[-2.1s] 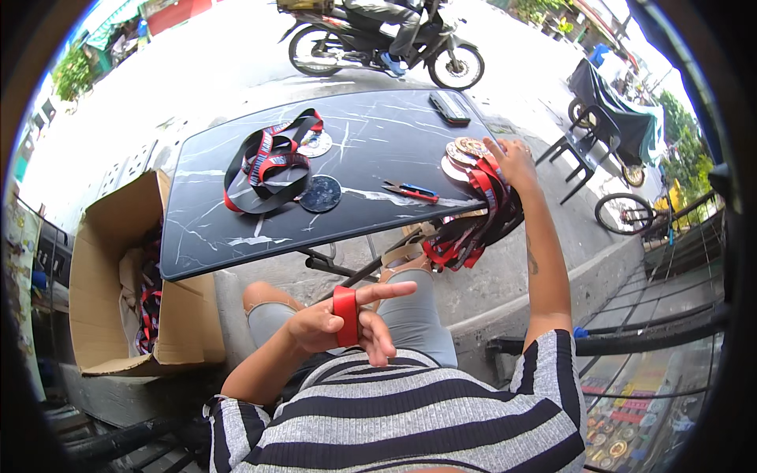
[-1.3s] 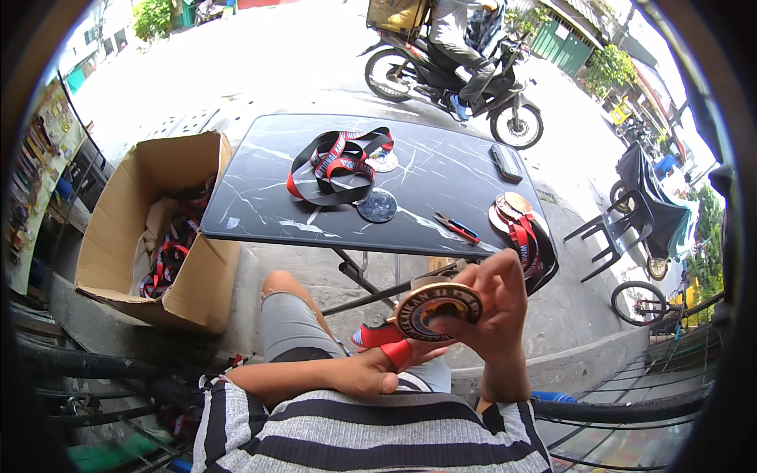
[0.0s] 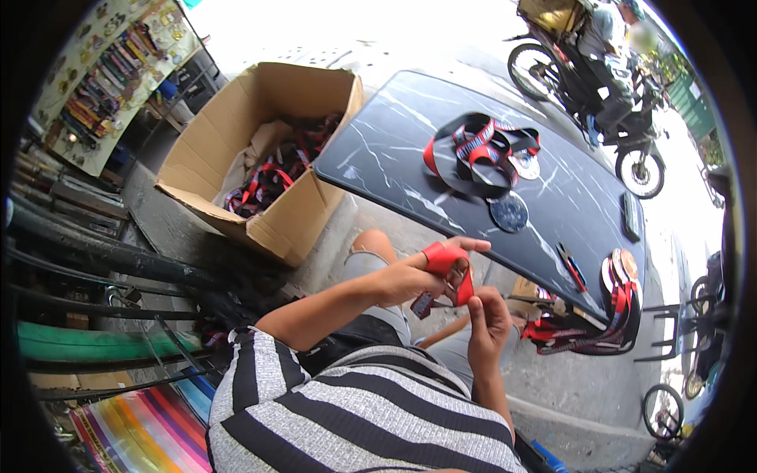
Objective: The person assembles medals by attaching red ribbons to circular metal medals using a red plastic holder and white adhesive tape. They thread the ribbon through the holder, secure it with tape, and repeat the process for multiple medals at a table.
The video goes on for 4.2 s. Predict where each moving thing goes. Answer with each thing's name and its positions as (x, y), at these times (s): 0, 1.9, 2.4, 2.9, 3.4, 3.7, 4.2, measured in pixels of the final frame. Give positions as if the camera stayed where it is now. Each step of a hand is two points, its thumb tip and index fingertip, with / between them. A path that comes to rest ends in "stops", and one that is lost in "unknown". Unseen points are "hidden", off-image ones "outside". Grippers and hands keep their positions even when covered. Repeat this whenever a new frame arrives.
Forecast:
bunch of medals with red ribbons: (440, 260) (422, 311) (377, 219) (431, 256) (447, 316) (458, 309) (449, 336)
bronze medal with red ribbon: hidden (475, 336) (439, 330) (457, 305) hidden hidden hidden
left hand: (448, 293)/(480, 242) (459, 327)/(478, 324) (421, 219)/(447, 220) (465, 271)/(477, 274) (450, 324)/(445, 368) (437, 313)/(456, 349) (445, 374)/(471, 372)
right hand: (471, 299)/(468, 301) (479, 367)/(490, 344) (432, 334)/(432, 328) (478, 306)/(470, 289) (478, 312)/(471, 302) (636, 285)/(634, 283) (621, 257)/(634, 249)

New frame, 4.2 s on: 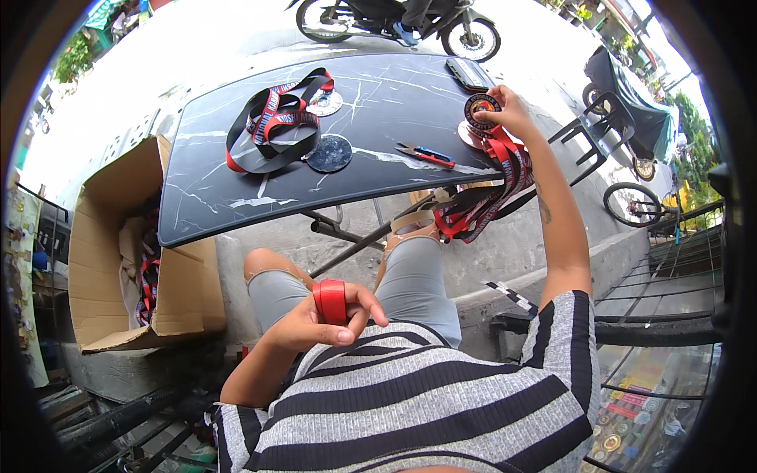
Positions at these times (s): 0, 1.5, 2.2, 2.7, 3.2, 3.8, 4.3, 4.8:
bunch of medals with red ribbons: (330, 302) (287, 258) (304, 274) (335, 290) (355, 310) (299, 301) (253, 284) (247, 262)
bronze medal with red ribbon: (483, 111) (333, 271) (333, 294) hidden hidden hidden hidden hidden
bronze medal with red ribbon: hidden hidden hidden (489, 121) (501, 132) (358, 317) (402, 282) (331, 291)
left hand: (349, 337)/(382, 315) (322, 257)/(334, 240) (325, 295)/(346, 281) (345, 293)/(386, 318) (373, 334)/(407, 345) (327, 299)/(350, 279) (232, 271)/(274, 254) (267, 252)/(270, 268)
right hand: (476, 114)/(486, 100) (336, 281)/(325, 275) (357, 254)/(351, 265) (473, 121)/(489, 117) (502, 123)/(499, 107) (382, 328)/(366, 287) (378, 286)/(383, 281) (425, 301)/(428, 279)

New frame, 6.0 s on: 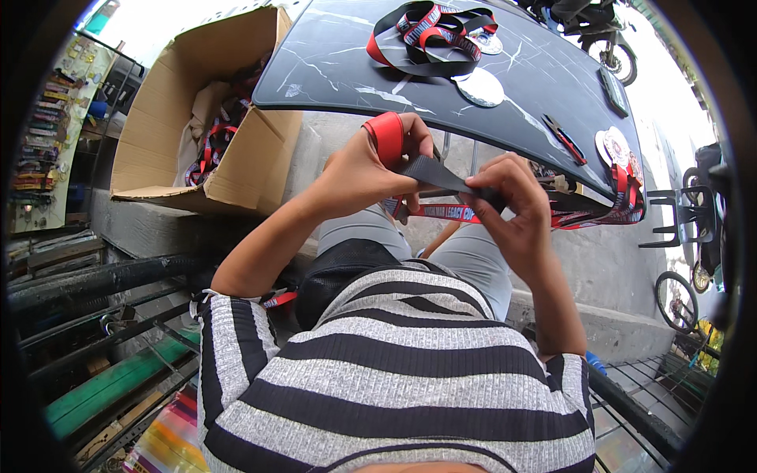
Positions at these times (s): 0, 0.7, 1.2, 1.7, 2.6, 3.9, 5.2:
bunch of medals with red ribbons: (386, 138) (473, 152) (463, 179) (486, 273) (388, 139) (459, 202) (445, 239)
bronze medal with red ribbon: (438, 195) (492, 230) hidden hidden hidden hidden hidden
bronze medal with red ribbon: hidden (646, 170) (610, 144) (615, 220) (435, 217) hidden hidden
bronze medal with red ribbon: hidden hidden hidden hidden (636, 168) (636, 168) (677, 236)
left hand: (436, 190)/(425, 157) (447, 106)/(482, 205) (487, 200)/(508, 194) (487, 343)/(535, 319) (440, 134)/(481, 169) (469, 189)/(453, 241) (452, 286)/(472, 290)
right hand: (461, 199)/(474, 176) (499, 126)/(486, 97) (602, 149)/(621, 145) (611, 200)/(609, 132) (436, 236)/(441, 232) (520, 190)/(519, 179) (670, 205)/(677, 192)

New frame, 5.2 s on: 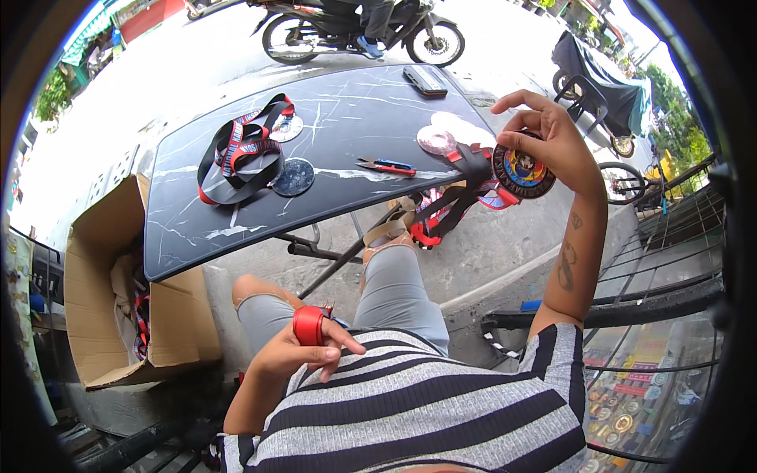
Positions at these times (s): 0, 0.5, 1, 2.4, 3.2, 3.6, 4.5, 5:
bunch of medals with red ribbons: (310, 325) (283, 322) (242, 300) (239, 290) (263, 309) (269, 296) (274, 268) (299, 297)
bronze medal with red ribbon: (524, 166) (351, 320) (321, 301) (299, 297) (311, 309) (259, 258) (330, 259) hidden
left hand: (333, 356)/(359, 347) (304, 314)/(331, 296) (286, 291)/(279, 268) (284, 281)/(269, 271) (315, 306)/(274, 262) (303, 281)/(300, 261) (309, 269)/(336, 266) (259, 291)/(339, 281)
right hand: (501, 145)/(504, 126) (379, 323)/(363, 305) (345, 320)/(333, 315) (333, 305)/(314, 268) (212, 291)/(151, 173) (182, 268)/(122, 110) (348, 251)/(344, 248) (299, 299)/(291, 290)

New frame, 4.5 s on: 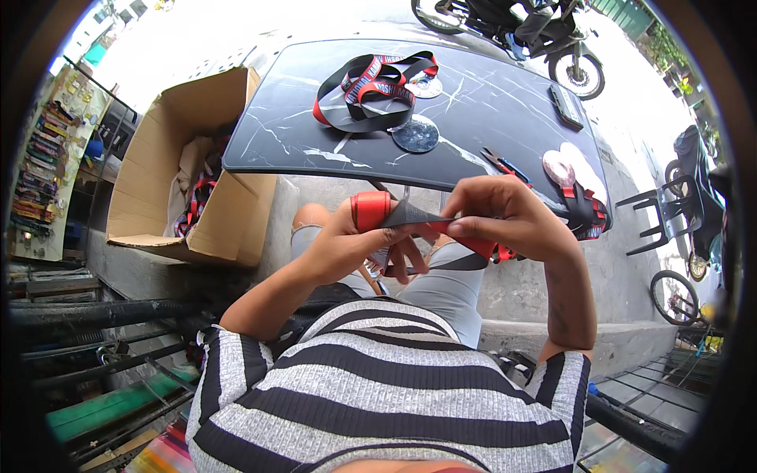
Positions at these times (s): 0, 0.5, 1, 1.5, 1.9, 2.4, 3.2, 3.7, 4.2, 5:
bunch of medals with red ribbons: (371, 212) (386, 252) (381, 248) (387, 276) (349, 236) (305, 191) (367, 233) (366, 260) (386, 234) (320, 220)
bronze medal with red ribbon: (558, 169) (558, 169) (558, 169) (476, 178) (380, 286) (384, 276) (396, 242) hidden hidden hidden
left hand: (409, 230)/(430, 239) (353, 228)/(427, 255) (379, 256)/(438, 267) (347, 227)/(442, 298) (377, 248)/(405, 239) (340, 185)/(373, 181) (395, 250)/(409, 240) (363, 254)/(405, 321) (373, 184)/(410, 270) (178, 130)/(282, 222)
right hand: (454, 232)/(449, 226) (388, 254)/(380, 241) (551, 187)/(574, 169) (483, 212)/(503, 178) (407, 286)/(405, 283) (401, 284)/(406, 279) (409, 220)/(394, 217) (378, 231)/(378, 230) (436, 233)/(438, 216) (374, 241)/(374, 234)

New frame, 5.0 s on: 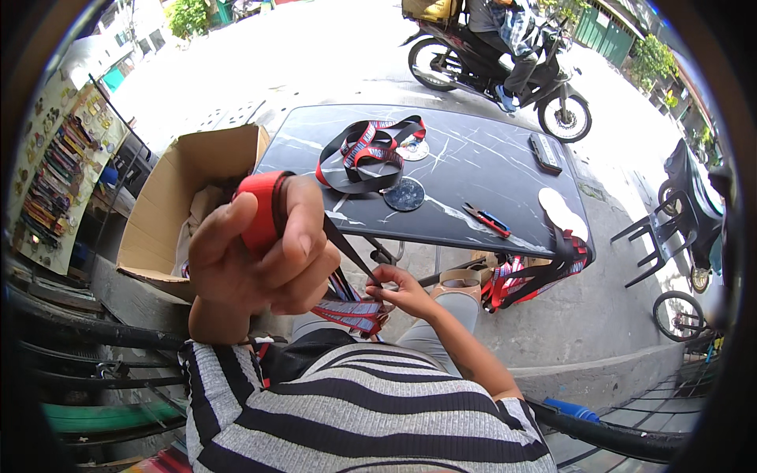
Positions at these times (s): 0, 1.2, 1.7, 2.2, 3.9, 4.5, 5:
bunch of medals with red ribbons: (319, 266) (314, 189) (322, 202) (335, 195) (346, 207) (321, 225) (378, 289)
right hand: (369, 290)/(369, 285) (333, 261)/(343, 240) (343, 266)/(353, 241) (361, 258)/(374, 238) (344, 265)/(352, 247) (325, 289)/(323, 256) (553, 220)/(576, 218)

